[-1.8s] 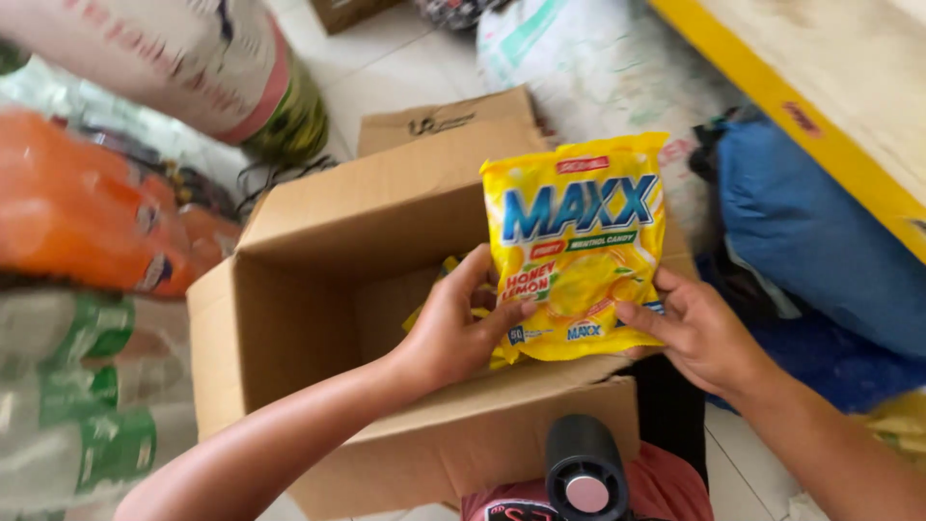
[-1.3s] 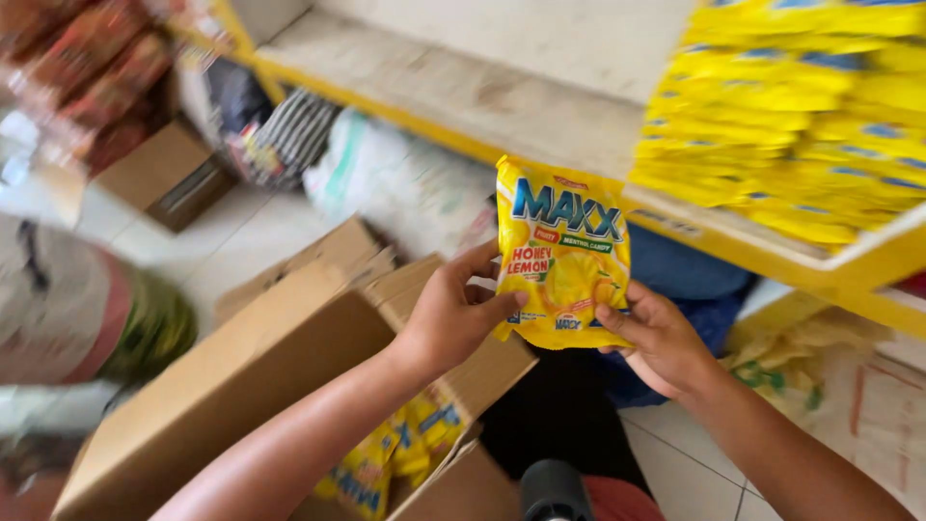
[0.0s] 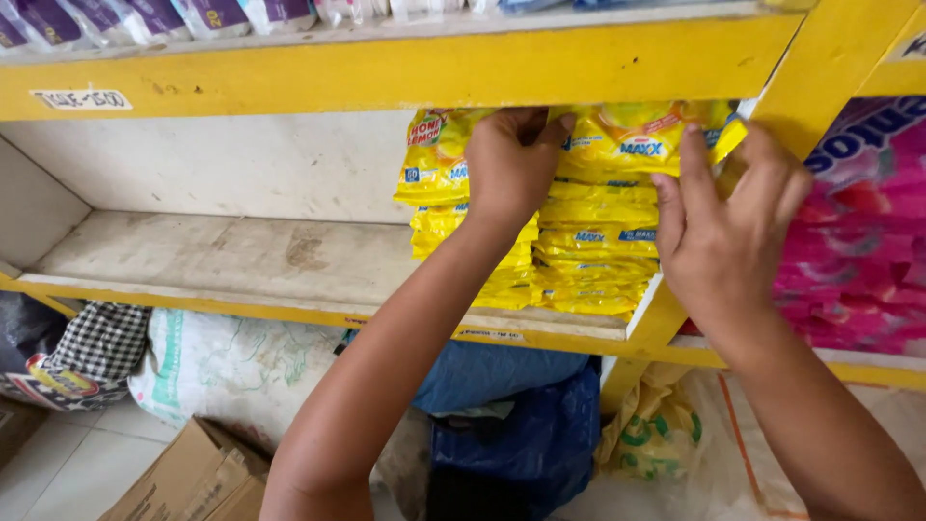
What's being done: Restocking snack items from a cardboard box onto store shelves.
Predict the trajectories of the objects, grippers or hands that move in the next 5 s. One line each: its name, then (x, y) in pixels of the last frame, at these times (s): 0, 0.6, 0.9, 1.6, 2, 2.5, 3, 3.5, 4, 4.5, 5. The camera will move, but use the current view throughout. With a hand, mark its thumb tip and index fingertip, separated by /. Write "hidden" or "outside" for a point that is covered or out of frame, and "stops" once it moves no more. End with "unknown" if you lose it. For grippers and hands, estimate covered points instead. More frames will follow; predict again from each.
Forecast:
yellow Maxx honey lemon candy bag: (637, 136) (633, 136) (636, 130) (590, 124) stops
yellow Maxx honey lemon candy bag: hidden hidden hidden hidden hidden outside outside outside outside outside (278, 426)
left hand: (568, 119)/(557, 119) (552, 174)/(571, 114) (567, 163)/(579, 113) (453, 274)/(422, 221) (115, 476)/(77, 454) outside outside outside outside outside (257, 502)/(255, 453)
right hand: (657, 181)/(688, 135) (673, 171)/(668, 141) (672, 161)/(677, 129) (524, 229)/(528, 197) (273, 386)/(253, 361) outside outside outside outside (247, 510)/(229, 460) (378, 439)/(370, 422)

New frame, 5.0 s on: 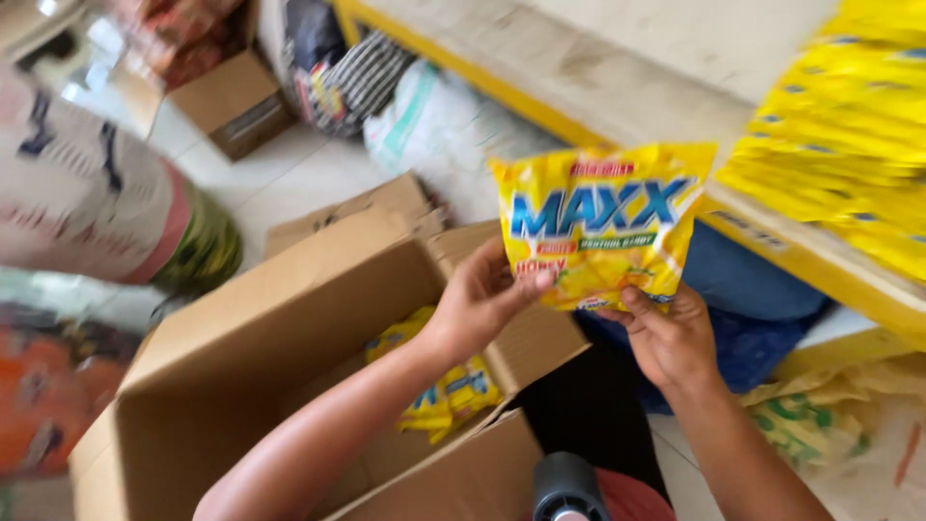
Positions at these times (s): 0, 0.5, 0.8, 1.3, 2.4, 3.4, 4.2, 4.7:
yellow Maxx honey lemon candy bag: (600, 229) (754, 225) (873, 180) outside outside (902, 14) (907, 18) outside
left hand: (546, 281)/(546, 243) (673, 257)/(669, 226) (750, 221)/(756, 168) (810, 42)/(794, 7) outside outside outside (811, 32)/outside
right hand: (632, 294)/(632, 276) (751, 308)/(840, 273) (822, 313)/(869, 252) (918, 166)/outside (925, 68)/outside (880, 69)/outside (898, 81)/outside outside

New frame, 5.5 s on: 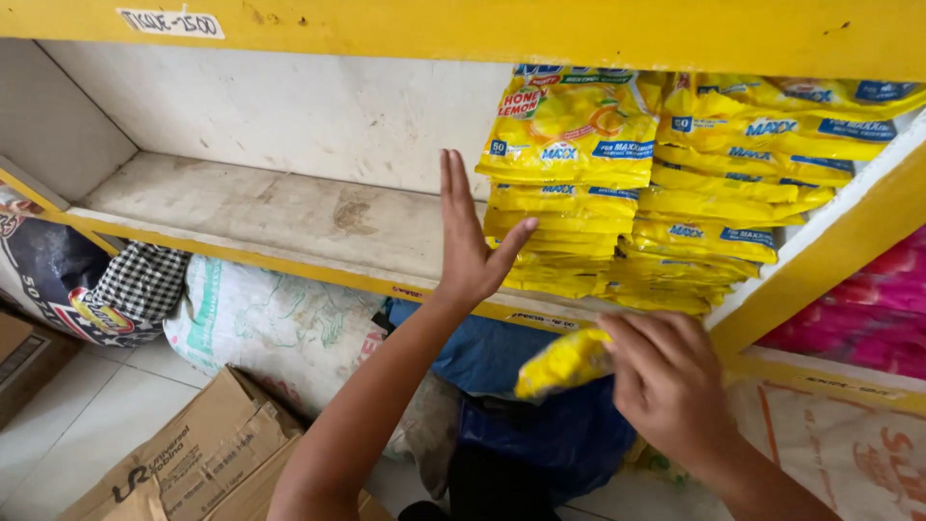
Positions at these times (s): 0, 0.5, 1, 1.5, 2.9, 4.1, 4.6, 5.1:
yellow Maxx honey lemon candy bag: (572, 362) (548, 302) (554, 306) (558, 307) (570, 471) outside outside outside
left hand: (531, 219)/(451, 154) (549, 185)/(462, 131) (567, 175)/(493, 133) (566, 174)/(498, 131) outside/(528, 472) outside outside outside
right hand: (623, 345)/(608, 314) (571, 269)/(616, 211) (580, 262)/(625, 201) (578, 267)/(626, 201) outside/(648, 453) outside outside outside

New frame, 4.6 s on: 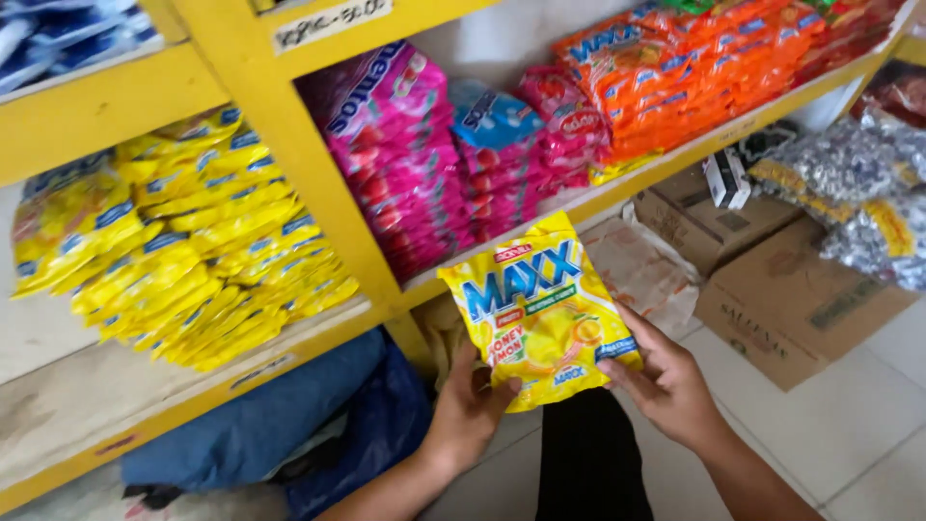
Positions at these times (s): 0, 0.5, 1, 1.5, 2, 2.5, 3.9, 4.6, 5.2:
yellow Maxx honey lemon candy bag: (540, 314) (652, 155) (644, 42) (633, 32) (625, 25) (651, 0) stops
left hand: (518, 380)/(502, 338) (625, 210)/(599, 160) (619, 95)/(599, 55) (617, 67)/(588, 51) (615, 73)/(579, 51) (616, 145)/(593, 119) outside outside outside
right hand: (605, 362)/(613, 301) (709, 222)/(721, 158) (697, 82)/(711, 24) (681, 59)/(683, 16) (679, 54)/(673, 24) (659, 85)/(662, 44) outside outside outside

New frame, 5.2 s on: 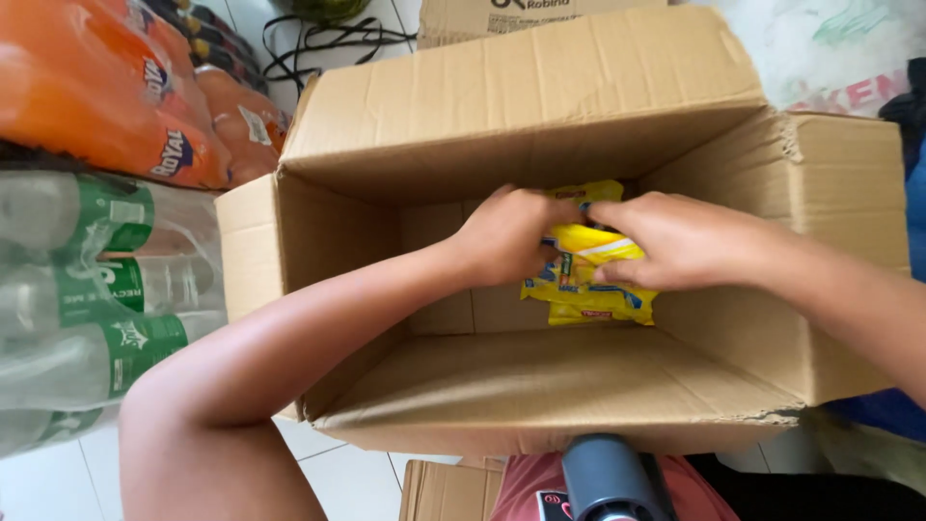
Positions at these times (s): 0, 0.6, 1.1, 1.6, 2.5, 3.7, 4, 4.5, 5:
yellow Maxx honey lemon candy bag: (586, 258) (841, 268) outside hidden hidden hidden hidden hidden hidden
left hand: (551, 259)/(576, 229) (697, 343)/(638, 245) outside outside unknown
right hand: (597, 287)/(602, 236) (839, 317)/(803, 249) outside outside unknown

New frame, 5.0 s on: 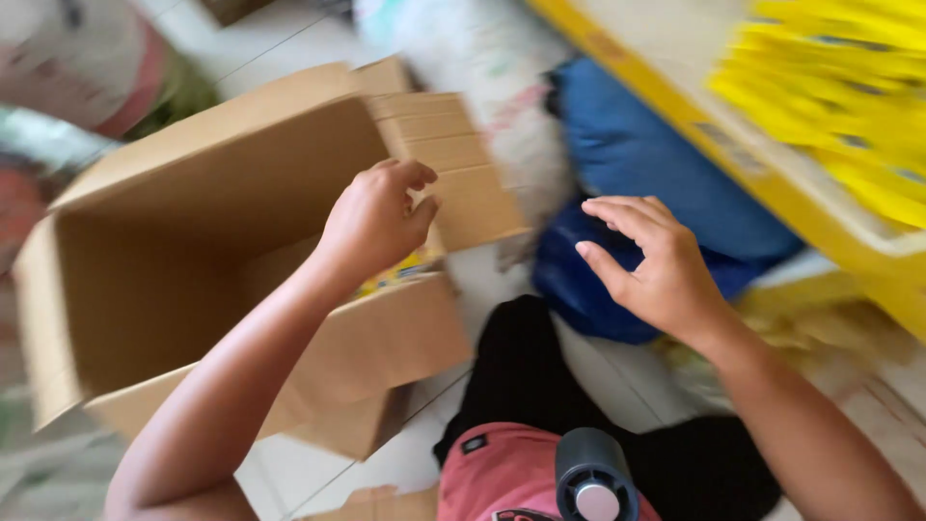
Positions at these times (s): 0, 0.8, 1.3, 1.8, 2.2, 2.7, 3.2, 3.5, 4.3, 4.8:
yellow Maxx honey lemon candy bag: hidden (394, 228) (428, 221) (433, 221) (375, 205) (333, 157) (694, 195) outside outside outside
left hand: (435, 205)/(430, 181) (389, 240)/(391, 246) (424, 231)/(429, 235) (428, 225)/(439, 222) (372, 209)/(381, 215) (313, 196)/(311, 178) (610, 254)/(626, 188) (852, 365)/(908, 308) outside outside
right hand: (584, 248)/(587, 205) (414, 234)/(403, 216) (463, 262)/(441, 218) (458, 235)/(445, 221) (411, 205)/(415, 202) (397, 201)/(386, 125) (738, 269)/(737, 237) outside outside unknown

